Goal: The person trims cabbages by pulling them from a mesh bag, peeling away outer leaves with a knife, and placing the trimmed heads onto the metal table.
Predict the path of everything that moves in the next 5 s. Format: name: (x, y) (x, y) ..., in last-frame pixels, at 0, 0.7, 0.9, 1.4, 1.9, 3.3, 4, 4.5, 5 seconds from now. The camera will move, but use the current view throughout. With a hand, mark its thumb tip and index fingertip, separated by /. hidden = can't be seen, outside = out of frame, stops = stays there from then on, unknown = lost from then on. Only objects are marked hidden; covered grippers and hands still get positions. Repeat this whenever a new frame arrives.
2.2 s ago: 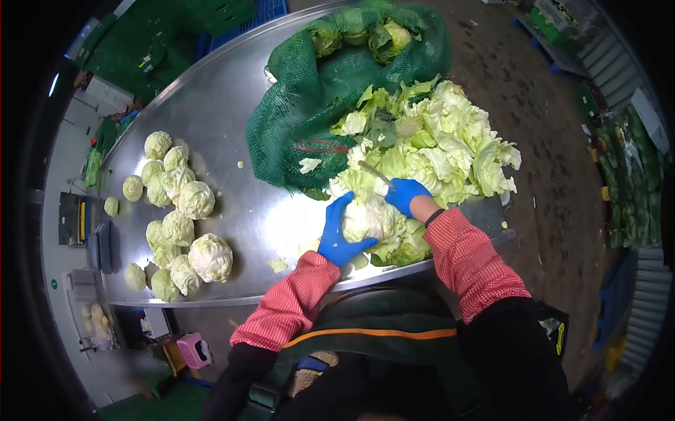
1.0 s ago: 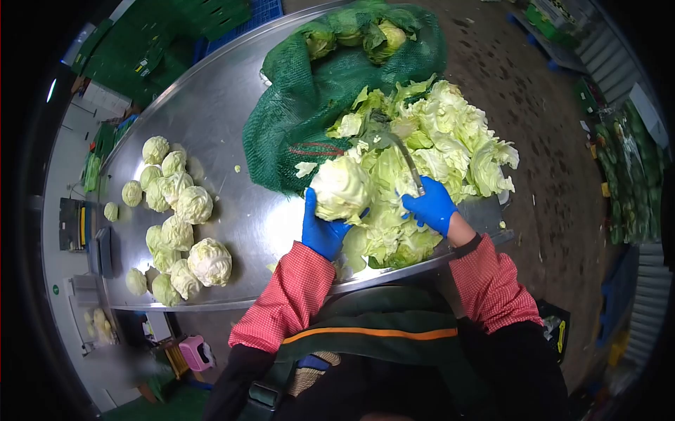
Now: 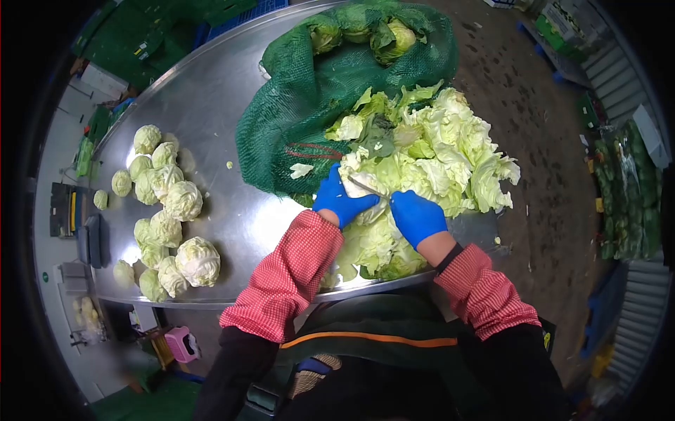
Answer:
knife: (369, 189) (377, 171) (391, 176) (391, 183) (371, 162) (372, 191) (394, 187) (408, 184) (378, 162)
pale cabbage head: (363, 197) (365, 198) (355, 204) (344, 209) (355, 208) (354, 214) (389, 217) (371, 225) (355, 201)
left hand: (375, 201)/(339, 163) (379, 221)/(338, 168) (367, 227)/(329, 176) (345, 213)/(320, 180) (325, 195)/(339, 177) (364, 228)/(341, 192) (400, 234)/(370, 183) (380, 246)/(358, 194) (344, 222)/(336, 166)
right hand: (396, 206)/(398, 205) (376, 178)/(382, 163) (385, 181)/(391, 168) (384, 211)/(393, 200) (377, 202)/(373, 187) (383, 216)/(382, 201) (424, 203)/(428, 202) (406, 190)/(411, 180) (375, 192)/(374, 182)

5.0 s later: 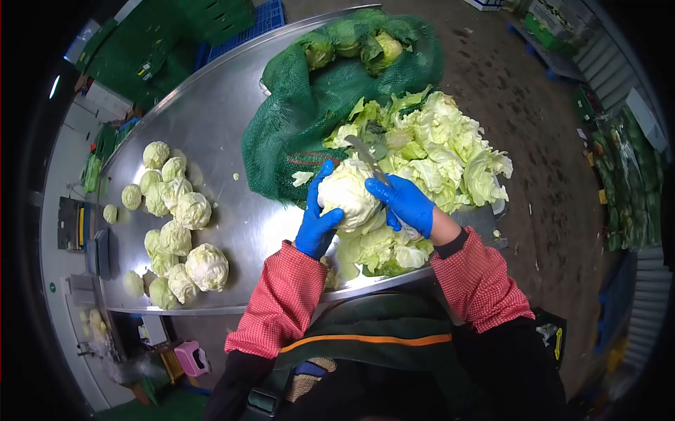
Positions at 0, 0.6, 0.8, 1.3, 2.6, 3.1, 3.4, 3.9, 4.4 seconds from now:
knife: (368, 160) (350, 176) (352, 174) (422, 148) hidden (345, 176) (329, 206) (348, 164) (312, 234)
pale cabbage head: (349, 196) (358, 207) (361, 213) (353, 209) (352, 192) (336, 193) (333, 187) (311, 207) (220, 246)
left hand: (338, 211)/(331, 166) (367, 235)/(341, 170) (369, 241)/(348, 175) (347, 224)/(338, 185) (325, 194)/(335, 181) (330, 195)/(319, 173) (348, 199)/(314, 166) (271, 202)/(316, 193) (236, 255)/(216, 229)
right hand: (366, 185)/(367, 180) (357, 210)/(366, 168) (369, 209)/(372, 187) (409, 181)/(409, 174) (374, 207)/(375, 161) (366, 194)/(363, 173) (366, 200)/(359, 186) (343, 185)/(345, 178) (315, 236)/(317, 224)

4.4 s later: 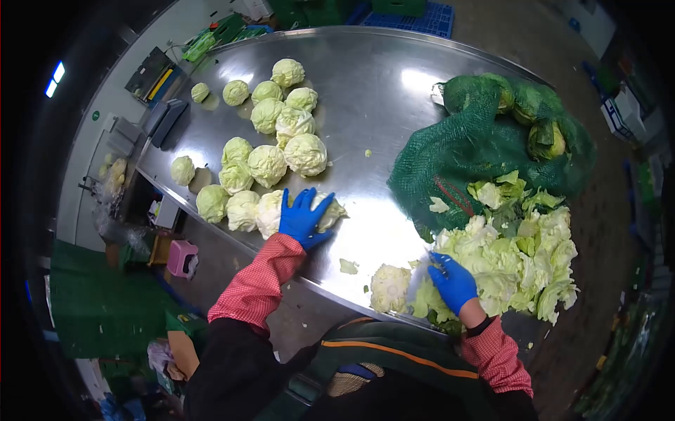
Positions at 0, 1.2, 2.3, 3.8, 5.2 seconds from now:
knife: (424, 265) (507, 300) (563, 168) hidden (475, 242)
pale cabbage head: (323, 212) (279, 177) stops
large leafy cabbage head: (547, 139) (547, 139) (549, 154) (474, 267) (437, 284)
pile of loose cabbage leaves: (506, 261) (524, 272) (548, 255) (548, 255) hidden
left hand: (331, 230)/(331, 194) (561, 274)/(575, 236) (535, 126)/(534, 140) (478, 280)/(465, 232) (430, 291)/(428, 243)
right hand: (428, 270)/(432, 258) (515, 312)/(518, 302) (559, 170)/(561, 166) (487, 284)/(485, 282) (478, 264)/(482, 258)

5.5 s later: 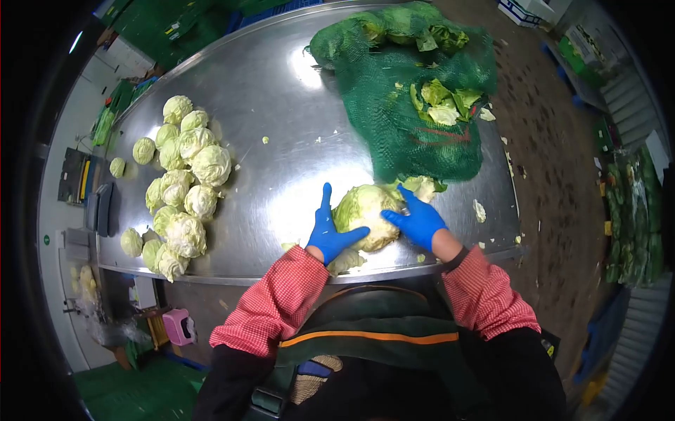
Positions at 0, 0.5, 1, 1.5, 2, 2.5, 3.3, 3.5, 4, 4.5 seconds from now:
knife: (396, 182) (399, 214) (437, 175) (429, 168) (411, 170) (403, 201) (398, 206) (397, 207) (393, 210) (370, 177)
large leafy cabbage head: (367, 217) (375, 210) (380, 205) (361, 204) (373, 205) (384, 193) (383, 198) (371, 202) (373, 213) (370, 227)
left hand: (363, 229)/(328, 188) (379, 205)/(351, 172) (381, 196)/(349, 171) (350, 193)/(327, 178) (371, 215)/(357, 174) (389, 202)/(358, 163) (383, 216)/(359, 168) (378, 206)/(349, 173) (382, 217)/(359, 180) (373, 256)/(363, 200)
right hand: (385, 214)/(401, 188) (415, 233)/(419, 230) (431, 204)/(429, 204) (420, 190)/(434, 181) (410, 196)/(419, 181) (420, 224)/(421, 222) (397, 188)/(414, 169) (392, 200)/(399, 177) (423, 222)/(426, 215) (375, 198)/(381, 189)

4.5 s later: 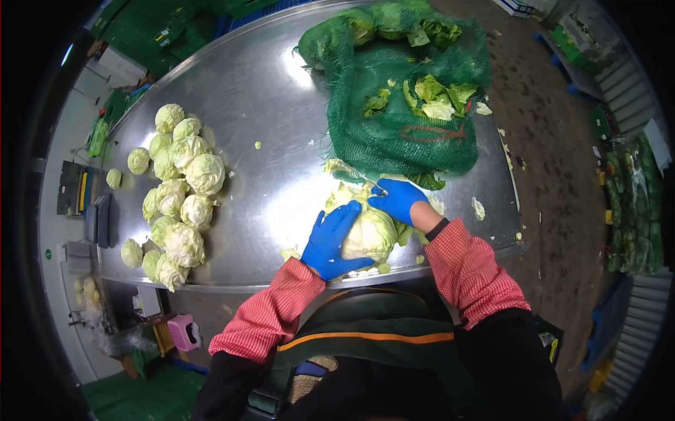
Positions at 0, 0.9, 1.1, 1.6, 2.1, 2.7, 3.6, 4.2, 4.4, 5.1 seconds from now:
knife: (364, 180) (430, 145) (444, 138) (441, 158) (424, 165) (424, 157) (424, 144) (408, 159) (403, 163) (382, 183)
large leafy cabbage head: (366, 232) (375, 199) (381, 195) (393, 183) (341, 192) (377, 181) (390, 175) (354, 194) (368, 191) (366, 185)
left hand: (370, 261)/(357, 205) (370, 208)/(334, 166) (382, 217)/(366, 159) (398, 205)/(366, 152) (341, 213)/(314, 179) (379, 199)/(347, 162) (398, 194)/(366, 143) (352, 218)/(335, 165) (359, 206)/(334, 156) (371, 191)/(340, 155)
right hand: (370, 202)/(377, 191) (389, 193)/(400, 169) (429, 163)/(429, 161) (438, 177)/(441, 181) (423, 191)/(429, 183) (396, 176)/(404, 160) (427, 161)/(429, 164) (401, 173)/(410, 152) (374, 184)/(381, 154) (401, 203)/(405, 201)

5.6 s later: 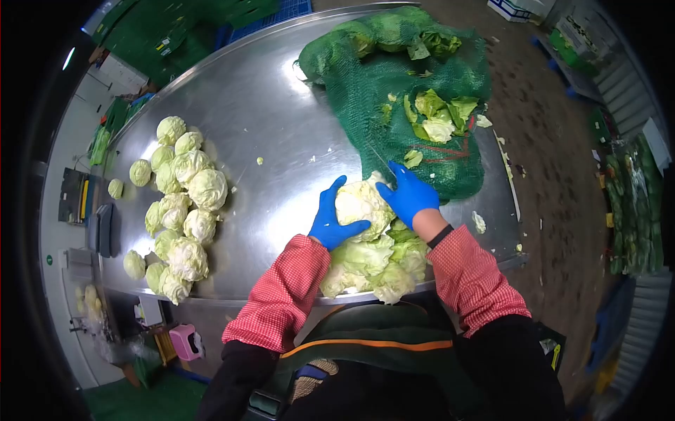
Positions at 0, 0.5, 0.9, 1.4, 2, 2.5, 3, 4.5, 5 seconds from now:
knife: (383, 164) hidden hidden hidden (363, 176) (378, 169) (395, 161) (356, 205) (369, 185)
large leafy cabbage head: (363, 208) (346, 219) (345, 208) (361, 196) (340, 222) (340, 225) (341, 228) (330, 225) (325, 228)
left hand: (367, 226)/(340, 179) (342, 242)/(328, 189) (363, 221)/(318, 191) (376, 208)/(332, 175) (342, 249)/(314, 200) (351, 237)/(316, 199) (358, 242)/(317, 197) (288, 213)/(298, 211) (314, 215)/(310, 202)
right hand: (385, 188)/(393, 169) (365, 198)/(379, 171) (368, 207)/(376, 202) (392, 193)/(394, 194) (359, 202)/(367, 191) (384, 217)/(394, 193) (393, 195)/(408, 179) (357, 216)/(361, 204) (364, 200)/(373, 181)

